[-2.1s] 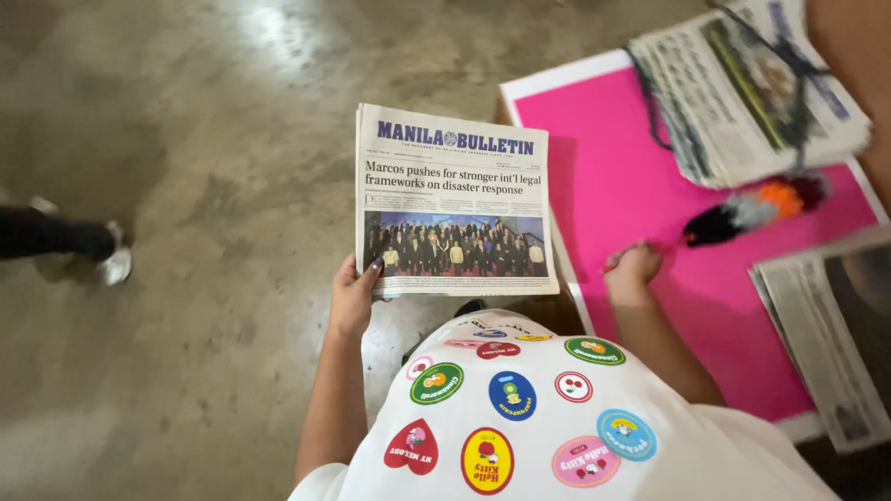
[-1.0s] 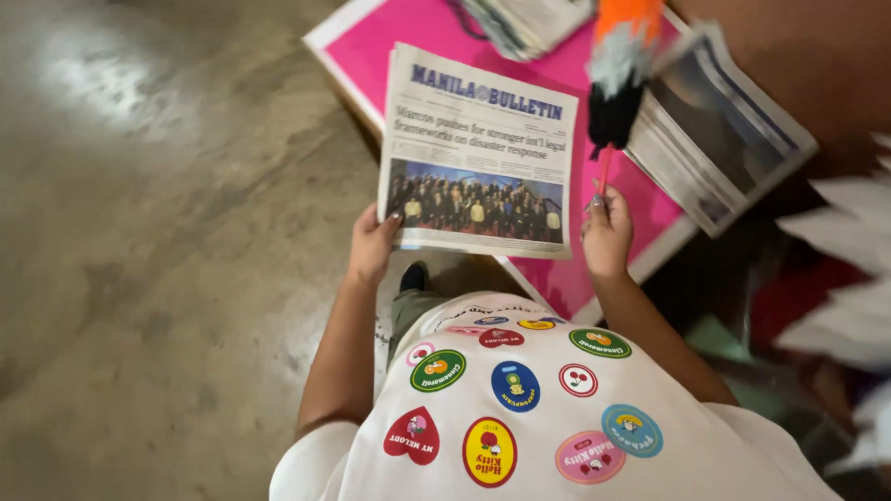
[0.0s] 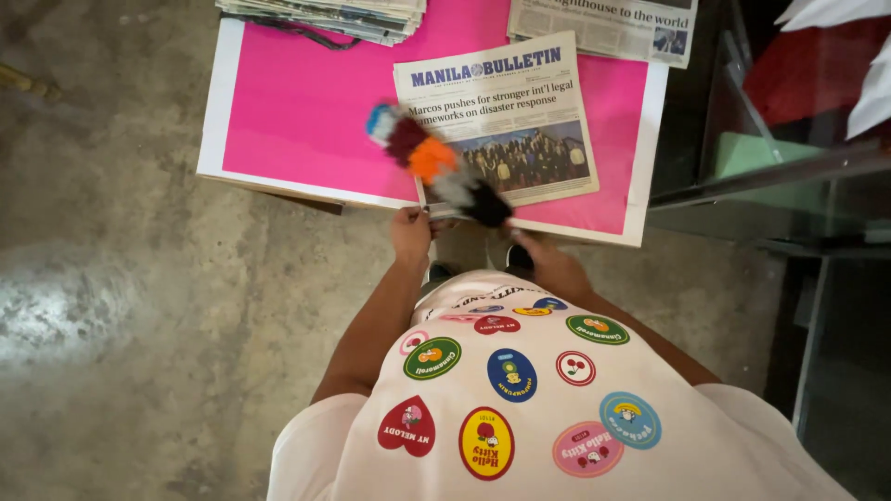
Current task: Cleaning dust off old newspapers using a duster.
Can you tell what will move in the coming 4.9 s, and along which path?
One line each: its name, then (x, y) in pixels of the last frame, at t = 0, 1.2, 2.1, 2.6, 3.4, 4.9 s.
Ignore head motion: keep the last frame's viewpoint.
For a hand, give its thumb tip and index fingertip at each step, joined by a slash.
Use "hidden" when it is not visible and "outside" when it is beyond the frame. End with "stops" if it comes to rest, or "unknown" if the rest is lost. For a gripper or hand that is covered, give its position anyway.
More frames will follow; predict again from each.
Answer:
Manila Bulletin newspaper with group photo: (498, 122) (492, 130) (483, 145) (324, 302) (268, 487) (239, 428)
multicolored duster with red handle: (452, 178) (499, 148) (557, 130) (342, 9) (38, 362) outside
left hand: (424, 211)/(423, 210) (424, 210)/(423, 212) (425, 216)/(424, 200) (270, 363)/(269, 345) outside (319, 486)/(308, 481)
right hand: (524, 272)/(514, 234) (551, 247)/(545, 220) (606, 232)/(611, 197) (441, 119)/(436, 126) (240, 336)/(238, 331) (160, 305)/(146, 308)

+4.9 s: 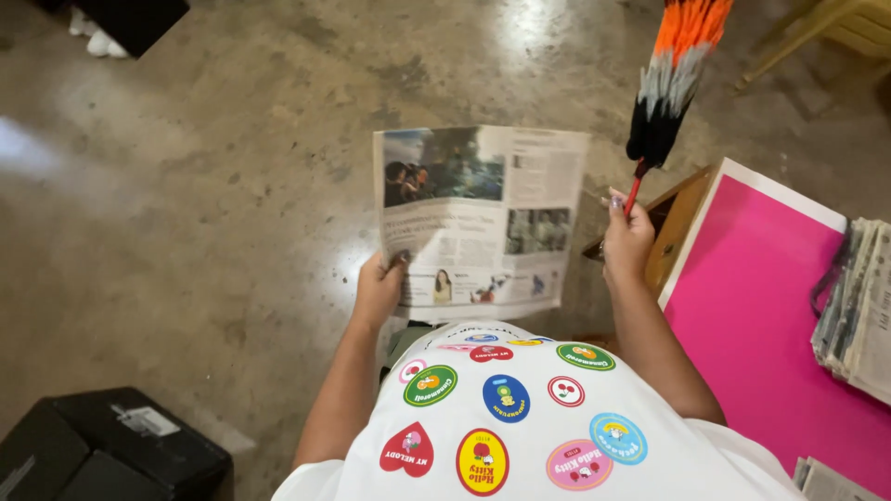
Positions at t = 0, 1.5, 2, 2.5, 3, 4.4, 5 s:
Manila Bulletin newspaper with group photo: (477, 220) (406, 222) (410, 222) (420, 214) (519, 220) (612, 357) (613, 366)
multicolored duster with red handle: (670, 84) (498, 140) (502, 142) (521, 147) (590, 165) (699, 393) (705, 293)
left hand: (401, 269)/(406, 258) (355, 262)/(353, 252) (359, 261)/(359, 254) (372, 251)/(372, 245) (462, 239)/(463, 239) (557, 297)/(561, 288) (555, 292)/(575, 284)
right hand: (612, 201)/(613, 190) (540, 250)/(539, 231) (543, 253)/(542, 233) (550, 256)/(550, 238) (585, 281)/(591, 262) (537, 449)/(558, 450) (563, 391)/(569, 390)

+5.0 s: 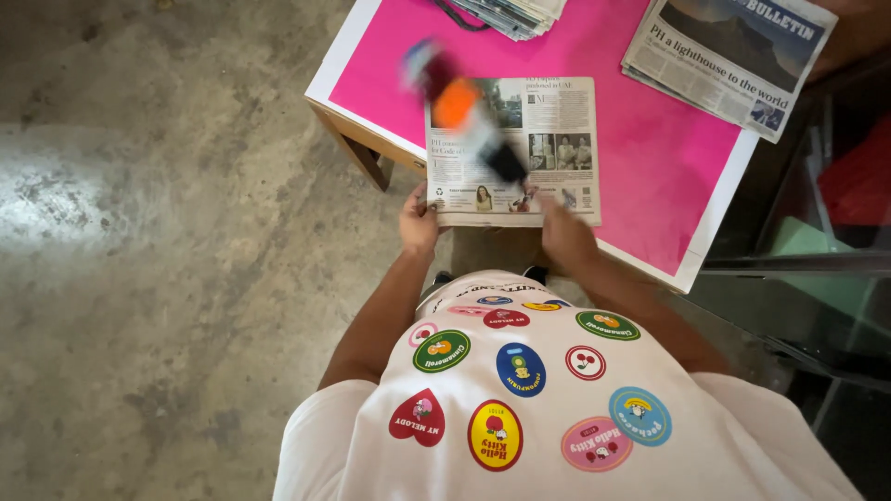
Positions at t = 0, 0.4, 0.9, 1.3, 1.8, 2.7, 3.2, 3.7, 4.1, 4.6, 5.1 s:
Manila Bulletin newspaper with group photo: (512, 150) (519, 149) (526, 150) (526, 150) (526, 150) (597, 41) (582, 76) (586, 91) (573, 79) (503, 56) (377, 117)
multicolored duster with red handle: (476, 132) (594, 143) (407, 122) (364, 98) (383, 90) stops
left hand: (433, 206)/(425, 182) (441, 201)/(434, 182) (461, 180)/(463, 179) (369, 163)/(336, 136) (473, 206)/(451, 184) (508, 122)/(516, 73) (468, 213)/(470, 181) (512, 186)/(498, 148) (670, 79)/(648, 59) (585, 65)/outside (397, 127)/(395, 111)
right hand: (542, 218)/(540, 209) (624, 250)/(622, 225) (482, 235)/(474, 215) (517, 235)/(515, 210) (521, 236)/(521, 204) outside outside (680, 89)/(680, 77) (665, 95)/(655, 103) (599, 106)/(600, 79) (450, 171)/(424, 104)

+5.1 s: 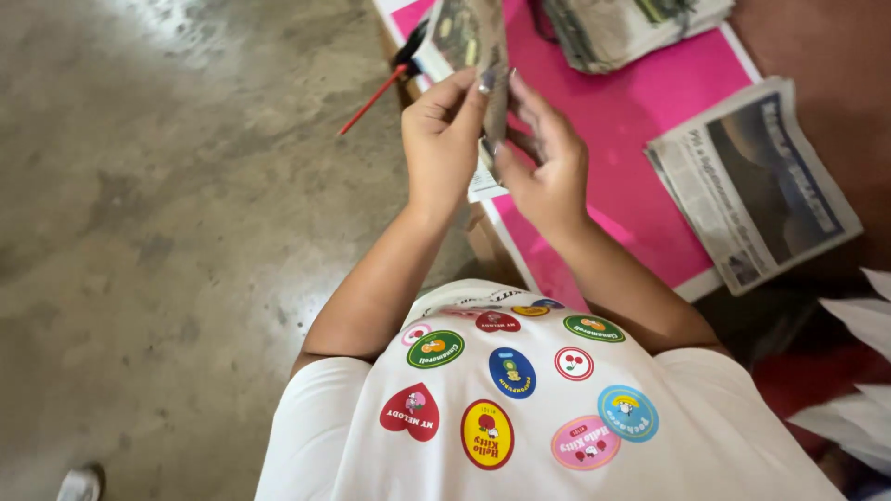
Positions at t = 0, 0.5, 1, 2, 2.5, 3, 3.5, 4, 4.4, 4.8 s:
Manila Bulletin newspaper with group photo: (471, 70) (309, 114) (217, 139) (234, 149) (228, 136) (282, 121) (328, 114) (400, 89) (480, 119) (492, 144)
left hand: (482, 87)/(489, 74) (309, 111)/(314, 93) (236, 138)/(233, 115) (254, 158)/(240, 130) (251, 157)/(243, 134) (297, 136)/(292, 128) (321, 123)/(315, 116) (331, 95)/(324, 67) (433, 106)/(433, 105) (503, 129)/(496, 137)
right hand: (501, 155)/(517, 82) (336, 158)/(333, 96) (269, 164)/(254, 120) (290, 169)/(268, 132) (287, 169)/(259, 134) (319, 162)/(301, 133) (349, 130)/(344, 140) (470, 106)/(466, 113) (545, 143)/(544, 129) (525, 166)/(515, 145)

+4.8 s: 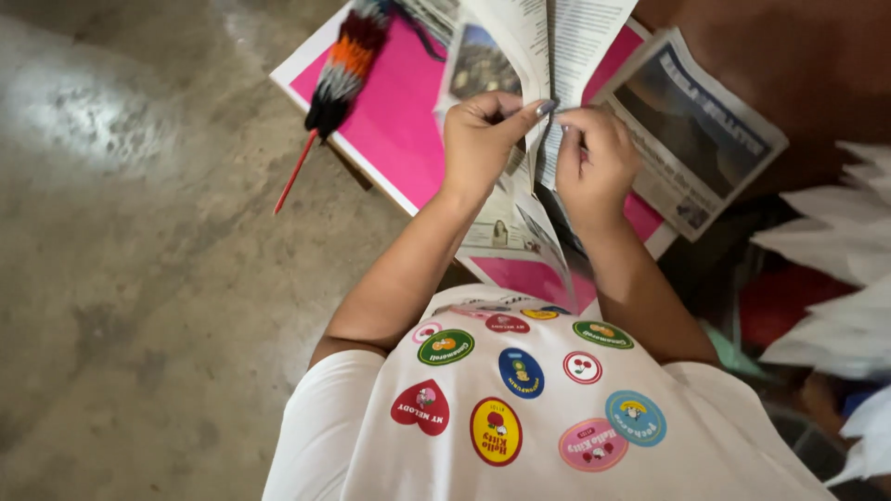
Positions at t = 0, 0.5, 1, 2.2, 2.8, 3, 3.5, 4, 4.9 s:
Manila Bulletin newspaper with group photo: (529, 125) (500, 130) (520, 131) (514, 126) (516, 111) (510, 113) (519, 121) (523, 125) (510, 130)
multicolored duster with red handle: (338, 84) (338, 84) (338, 84) (338, 84) (338, 84) (338, 84) (338, 84) (314, 68) (401, 188)
left hand: (539, 107)/(533, 118) (532, 114)/(517, 119) (517, 107)/(504, 107) outside (507, 195)/(522, 118) (496, 211)/(526, 135) (397, 136)/(387, 99) (315, 197)/(311, 188) (354, 260)/(352, 256)
right hand: (571, 132)/(562, 116) (524, 148)/(534, 127) (568, 137)/(575, 128) (739, 127)/(750, 114) (608, 87)/(623, 22) (581, 96)/(582, 1) (635, 77)/(645, 77) (646, 86)/(654, 77) (660, 75)/(663, 69)

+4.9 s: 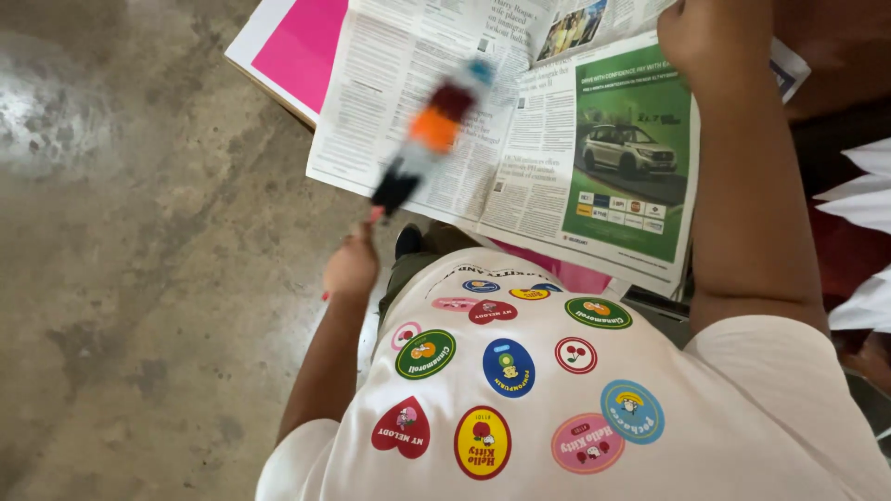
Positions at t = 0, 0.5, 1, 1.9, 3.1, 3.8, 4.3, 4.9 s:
Manila Bulletin newspaper with group photo: (518, 84) (525, 88) (526, 81) (529, 88) (488, 84) stops
multicolored duster with red handle: (418, 157) (462, 105) (390, 45) outside (590, 150) (524, 193) (605, 164) (645, 65)
left hand: (366, 237)/(363, 233) (392, 180)/(387, 167) (341, 138)/(351, 114) (368, 85)/(368, 88) (475, 201)/(482, 157) (472, 204)/(475, 157) (467, 210)/(474, 160) (469, 211)/(480, 158)
right hand: (688, 4)/outside (699, 27)/outside (703, 33)/outside (725, 71)/(732, 8) (557, 258)/(572, 236) (513, 303)/(521, 284) (571, 261)/(573, 247) (602, 175)/(611, 159)

